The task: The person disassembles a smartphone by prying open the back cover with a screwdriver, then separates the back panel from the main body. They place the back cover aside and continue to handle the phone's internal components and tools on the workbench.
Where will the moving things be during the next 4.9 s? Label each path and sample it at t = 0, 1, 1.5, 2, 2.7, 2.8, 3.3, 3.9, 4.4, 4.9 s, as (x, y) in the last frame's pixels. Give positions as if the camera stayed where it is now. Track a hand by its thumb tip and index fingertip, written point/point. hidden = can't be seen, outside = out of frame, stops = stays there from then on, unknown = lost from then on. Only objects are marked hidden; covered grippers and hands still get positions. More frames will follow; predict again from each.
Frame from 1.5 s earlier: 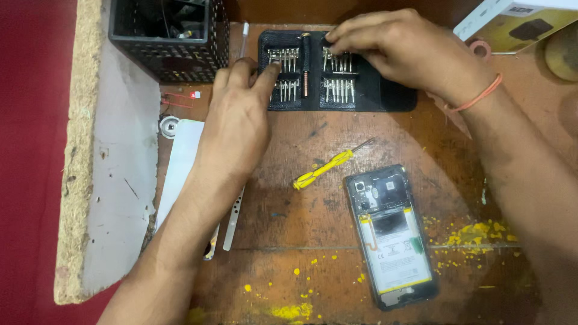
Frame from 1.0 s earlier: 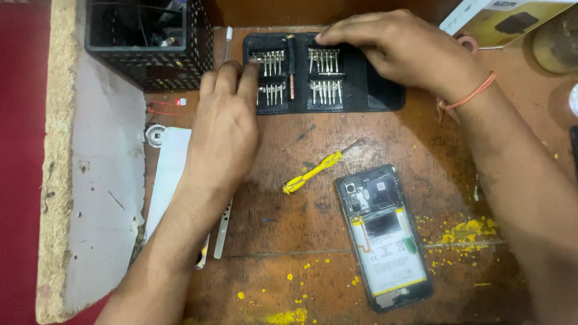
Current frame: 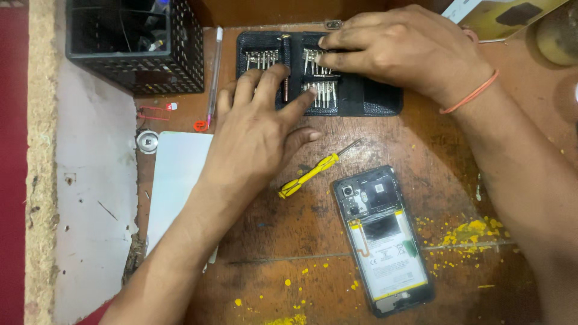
left hand: (317, 137)/(309, 93) (298, 137)/(292, 111) (302, 160)/(293, 118) (302, 160)/(295, 117) (305, 163)/(296, 120) (308, 163)/(299, 122) (334, 190)/(316, 148) (348, 176)/(291, 119) (353, 178)/(292, 114) (353, 176)/(294, 113)
right hand: (358, 63)/(327, 55) (343, 74)/(317, 59) (333, 62)/(318, 45) (321, 61)/(322, 48) (325, 55)/(311, 49) (326, 52)/(304, 50) (324, 54)/(319, 45) (321, 55)/(317, 48) (321, 60)/(320, 52) (322, 61)/(321, 50)

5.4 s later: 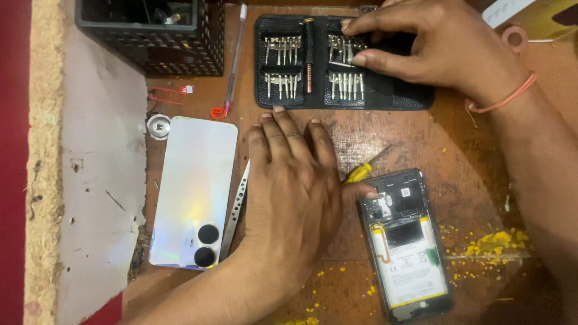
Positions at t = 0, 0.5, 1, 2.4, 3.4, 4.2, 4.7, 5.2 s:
iridescent white phone back cover with grey inside: (194, 192) (194, 192) (194, 192) (194, 192) (194, 192) (194, 192) (194, 192) (244, 177)
black perforated pen holder: (152, 34) (152, 34) (152, 34) (152, 34) (177, 38) (186, 39) (217, 46) (217, 46)
left hand: (375, 185)/(311, 115) (371, 188)/(312, 115) (371, 188)/(312, 114) (344, 171)/(314, 128) outside/(410, 324) outside/(417, 322) outside/(409, 321) outside/(260, 275)
right hand: (362, 64)/(354, 31) (364, 49)/(352, 22) (380, 47)/(340, 46) outside (202, 85)/outside (197, 99)/outside (389, 159)/(393, 119) outside

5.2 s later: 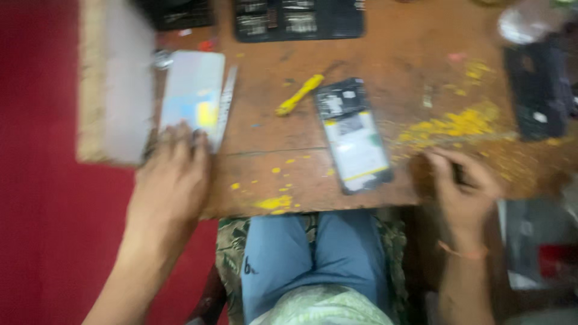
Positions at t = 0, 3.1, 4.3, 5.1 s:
iridescent white phone back cover with grey inside: (192, 99) hidden (127, 91) (127, 88)
black phone back cover: (537, 88) (537, 88) (523, 81) (478, 85)
right hand: (436, 157)/(437, 154) (452, 145)/(457, 143) (511, 109)/(557, 98) (485, 117)/(528, 101)

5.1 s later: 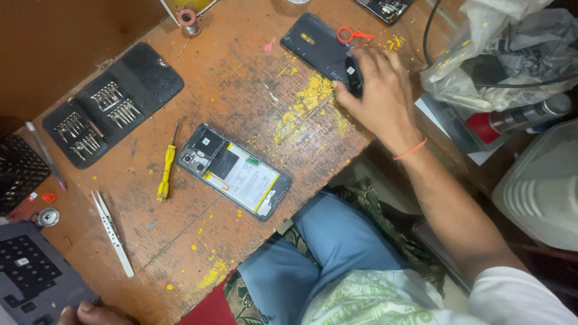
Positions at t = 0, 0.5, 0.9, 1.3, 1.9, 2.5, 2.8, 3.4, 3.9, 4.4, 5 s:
black screwdriver bit case: (113, 104) (113, 104) (113, 104) (113, 104) (116, 109) (120, 115) (120, 115) (128, 123) (125, 123) stops
yellow screwdriver: (169, 162) (169, 162) (169, 162) (169, 162) (135, 193) (98, 225) (89, 226) stops
iridescent white phone back cover with grey inside: (21, 292) (13, 296) (13, 287) (14, 284) (14, 272) stops
black phone back cover: (325, 52) (329, 33) (332, 29) (340, 36) (340, 36) hidden hidden hidden hidden hidden hidden
right hand: (339, 84)/(358, 50) (342, 67)/(353, 42) (326, 82)/(326, 67) (191, 101)/(189, 93) (150, 110)/(130, 87) (153, 117)/(139, 98) (154, 121)/(141, 108) (168, 127)/(159, 115) (178, 137)/(153, 136) (163, 139)/(135, 123) (166, 144)/(137, 128)

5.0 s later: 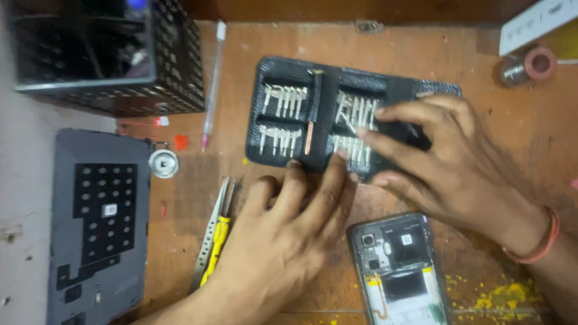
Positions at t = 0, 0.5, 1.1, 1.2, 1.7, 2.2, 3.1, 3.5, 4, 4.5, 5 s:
small silver screwdriver bit: (349, 124) hidden hidden hidden (273, 90) (270, 90) (276, 81) stops
left hand: (321, 227)/(341, 172) (327, 229)/(343, 176) (327, 230)/(342, 180) (328, 231)/(343, 179) (325, 223)/(338, 171) (326, 223)/(339, 171) (333, 225)/(342, 173) stops
right hand: (373, 190)/(360, 138) (383, 160)/(351, 131) (324, 100)/(317, 82) (292, 84)/(286, 69) (293, 82)/(287, 72) (288, 81)/(286, 71) (289, 74)/(287, 64) (288, 71)/(291, 63) (286, 95)/(286, 82) (282, 70)/(288, 62) (281, 70)/(286, 63)

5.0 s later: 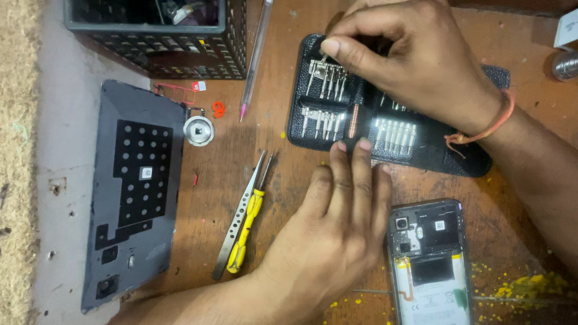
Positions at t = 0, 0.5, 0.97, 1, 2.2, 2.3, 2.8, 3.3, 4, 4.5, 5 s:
small silver screwdriver bit: (323, 60) (320, 81) stops
left hand: (366, 213)/(367, 163) (368, 213)/(367, 163) (365, 216)/(369, 165) (365, 216)/(369, 165) (367, 210)/(377, 158) (368, 211)/(381, 157) (364, 220)/(390, 157) (366, 226)/(385, 165) (369, 217)/(364, 170) (352, 217)/(347, 160) (354, 218)/(346, 164)
right hand: (327, 48)/(330, 41) (328, 74)/(327, 61) (366, 58)/(346, 41) (372, 65)/(354, 42) (391, 97)/(395, 57) (391, 97)/(394, 56) (399, 86)/(385, 57) (419, 93)/(383, 64) (382, 104)/(388, 68) (363, 108)/(370, 63) (338, 97)/(340, 70)

